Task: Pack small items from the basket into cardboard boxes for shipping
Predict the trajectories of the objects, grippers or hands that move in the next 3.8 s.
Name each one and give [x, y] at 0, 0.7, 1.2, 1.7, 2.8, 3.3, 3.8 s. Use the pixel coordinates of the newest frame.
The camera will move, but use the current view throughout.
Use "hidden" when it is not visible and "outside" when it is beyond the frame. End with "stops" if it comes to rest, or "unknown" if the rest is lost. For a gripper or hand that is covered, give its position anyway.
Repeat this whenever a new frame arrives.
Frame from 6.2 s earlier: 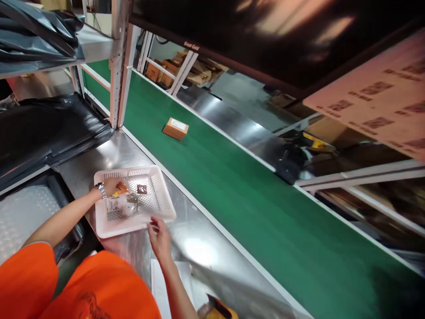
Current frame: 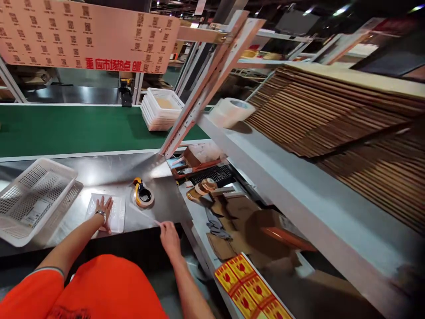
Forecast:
white bubble mailer: [106, 214] [107, 213] [108, 213] [108, 216] [113, 205] [105, 205] [103, 201]
white shipping label: [36, 212] [36, 212] [36, 212] [36, 212] [35, 208] [27, 206] [94, 216]

